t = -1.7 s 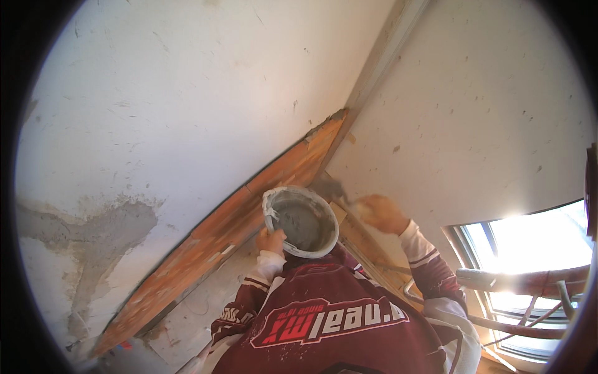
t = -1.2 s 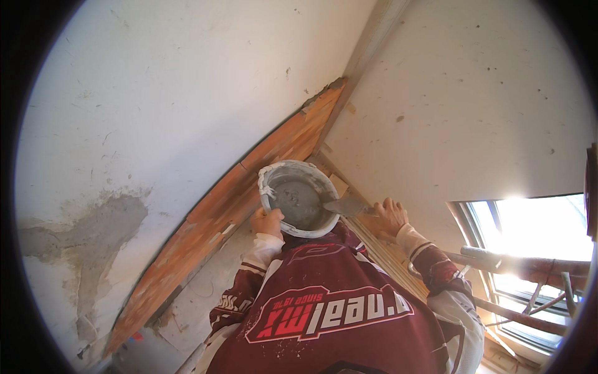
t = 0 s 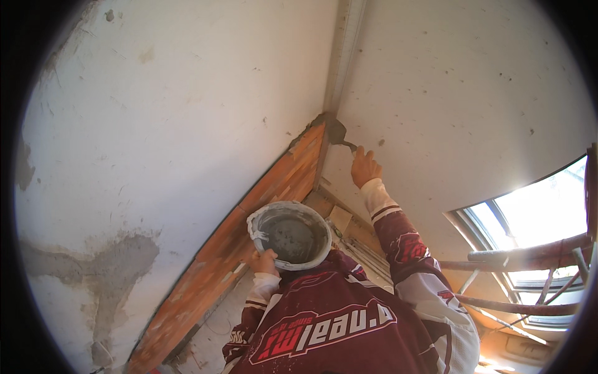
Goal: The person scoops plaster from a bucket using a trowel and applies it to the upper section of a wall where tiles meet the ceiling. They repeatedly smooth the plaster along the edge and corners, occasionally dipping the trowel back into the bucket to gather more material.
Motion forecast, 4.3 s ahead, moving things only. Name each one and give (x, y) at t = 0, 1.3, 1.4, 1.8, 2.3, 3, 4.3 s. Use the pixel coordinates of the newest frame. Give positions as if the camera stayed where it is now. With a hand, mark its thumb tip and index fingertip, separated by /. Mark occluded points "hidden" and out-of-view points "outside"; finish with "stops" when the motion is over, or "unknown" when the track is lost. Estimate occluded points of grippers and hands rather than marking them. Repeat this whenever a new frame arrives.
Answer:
pointed trowel with wooden handle: (339, 137) (327, 141) (327, 142) (316, 155) (336, 136) (316, 163) (325, 230)
right hand: (357, 160)/(361, 152) (345, 168)/(350, 154) (345, 169)/(350, 155) (338, 181)/(343, 165) (355, 161)/(360, 147) (348, 183)/(347, 166) (357, 223)/(347, 212)

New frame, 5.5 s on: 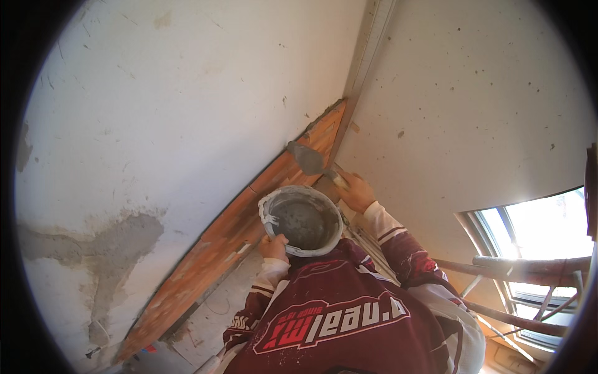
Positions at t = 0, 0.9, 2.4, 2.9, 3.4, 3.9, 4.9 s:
small gray plaster bucket: (301, 220) (303, 219) (303, 223) (305, 222) (304, 223) (304, 222) (311, 237)
pointed trowel with wooden handle: (314, 164) (325, 161) (311, 146) (318, 135) (313, 122) (319, 116) (325, 232)
left hand: (284, 237)/(279, 234) (285, 235)/(283, 230) (290, 243)/(286, 237) (292, 242)/(288, 235) (291, 243)/(287, 236) (288, 240)/(286, 234) (299, 256)/(288, 246)
right hand: (341, 188)/(341, 172) (342, 188)/(345, 175) (345, 144)/(340, 132) (346, 149)/(349, 142) (343, 124)/(352, 118) (350, 116)/(357, 108) (339, 230)/(338, 221)

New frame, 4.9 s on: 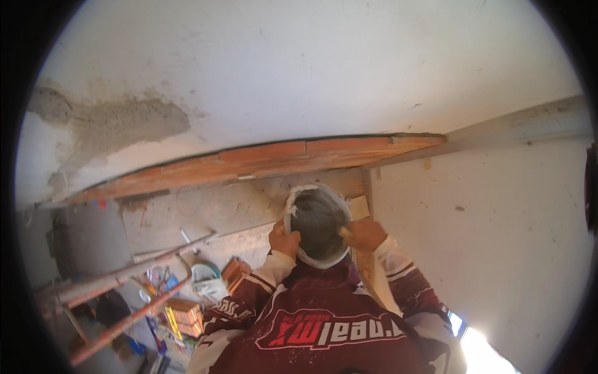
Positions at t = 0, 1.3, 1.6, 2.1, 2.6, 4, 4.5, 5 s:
small gray plaster bucket: (318, 225) (267, 246) (289, 232) (327, 226) (333, 226) stops
pointed trowel with wooden handle: (333, 230) (276, 245) (295, 237) (331, 234) stops
left hand: (297, 235)/(293, 218) (275, 275)/(255, 268) (279, 311)/(272, 311) (267, 314)/(265, 313) (286, 320)/(283, 320) (284, 326)/(286, 326) (241, 325)/(246, 325) (185, 317)/(189, 315)
right hand: (348, 240)/(352, 231) (288, 256)/(286, 254) (302, 242)/(299, 237) (334, 242)/(335, 233) (324, 252)/(327, 239) (223, 281)/(224, 273) (193, 277)/(194, 270) (159, 258)/(163, 252)

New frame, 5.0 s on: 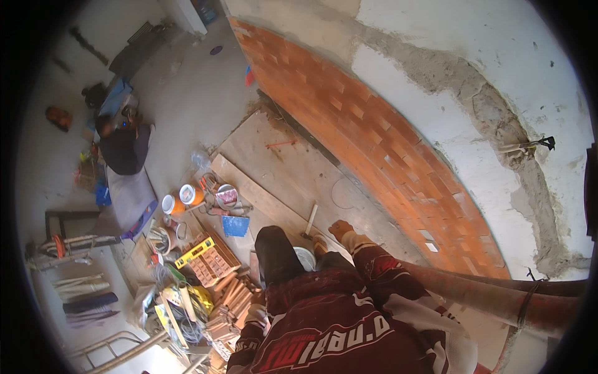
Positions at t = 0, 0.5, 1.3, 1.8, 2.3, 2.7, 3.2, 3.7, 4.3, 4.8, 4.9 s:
long rectangular finishing trowel: (294, 276) (294, 276) (294, 276) (296, 277) (281, 274) (287, 264) (285, 265) (281, 266) (278, 280) (293, 283) (303, 277)
left hand: (264, 291)/(265, 290) (255, 200)/(261, 208) (234, 154)/(232, 155) (269, 204)/(273, 202) (268, 193)/(271, 191) (262, 194)/(266, 191) (262, 193)/(266, 190) (264, 191)/(269, 189) (263, 194)/(268, 191) (242, 169)/(243, 165) (236, 171)/(235, 167)
right hand: (327, 230)/(332, 227) (352, 251)/(356, 254) (281, 254)/(282, 259) (283, 267)/(283, 280) (272, 273)/(268, 276) (284, 262)/(278, 264) (278, 262)/(272, 266) (274, 262)/(269, 266) (269, 276)/(263, 280) (285, 284)/(285, 292) (294, 279)/(294, 289)

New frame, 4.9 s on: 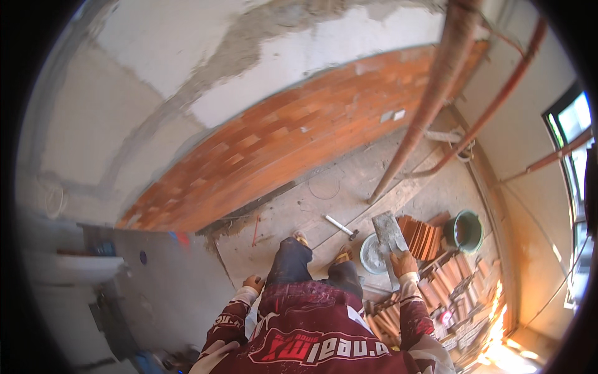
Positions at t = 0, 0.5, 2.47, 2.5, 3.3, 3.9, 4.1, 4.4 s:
long rectangular finishing trowel: (393, 245) (311, 165) (264, 113) (264, 113) (266, 101) (256, 111) (260, 105) (276, 97)
left hand: (265, 281)/(261, 280) (265, 268)/(266, 269) (239, 236)/(241, 239) (239, 236)/(241, 239) (245, 238)/(246, 241) (238, 236)/(238, 241) stops
right hand: (393, 255)/(403, 257) (312, 167)/(326, 164) (239, 98)/(251, 100) (240, 97)/(252, 99) (243, 87)/(254, 86) (233, 97)/(244, 97) (237, 92)/(248, 92) (252, 81)/(263, 82)

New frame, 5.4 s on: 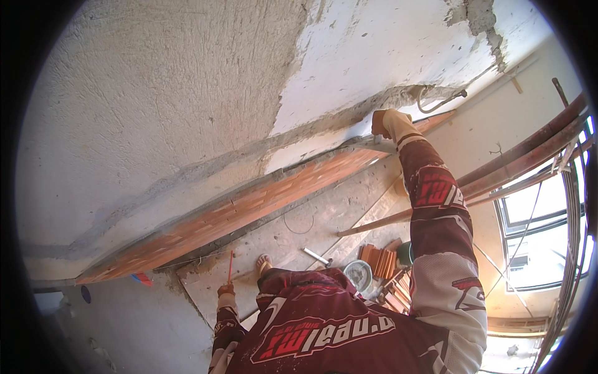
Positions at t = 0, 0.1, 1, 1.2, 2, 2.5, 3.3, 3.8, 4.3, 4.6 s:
long rectangular finishing trowel: (372, 144) (372, 144) (371, 145) (372, 145) (364, 147) (369, 161) (307, 211) (330, 182) (329, 194) (346, 180)
left hand: (231, 284)/(232, 287) (231, 285)/(233, 288) (231, 287)/(231, 288) (231, 287)/(230, 288) (232, 286)/(231, 288) (233, 286)/(232, 288) (233, 283)/(230, 283) (257, 302)/(259, 304) (261, 310)/(259, 309) (246, 295)/(247, 298)
right hand: (374, 132)/(376, 134) (374, 131)/(376, 134) (377, 132)/(377, 133) (377, 133)/(377, 134) (372, 135)/(375, 138) (375, 147)/(378, 148) (319, 206)/(317, 203) (341, 170)/(337, 172) (340, 183)/(337, 184) (355, 171)/(351, 171)

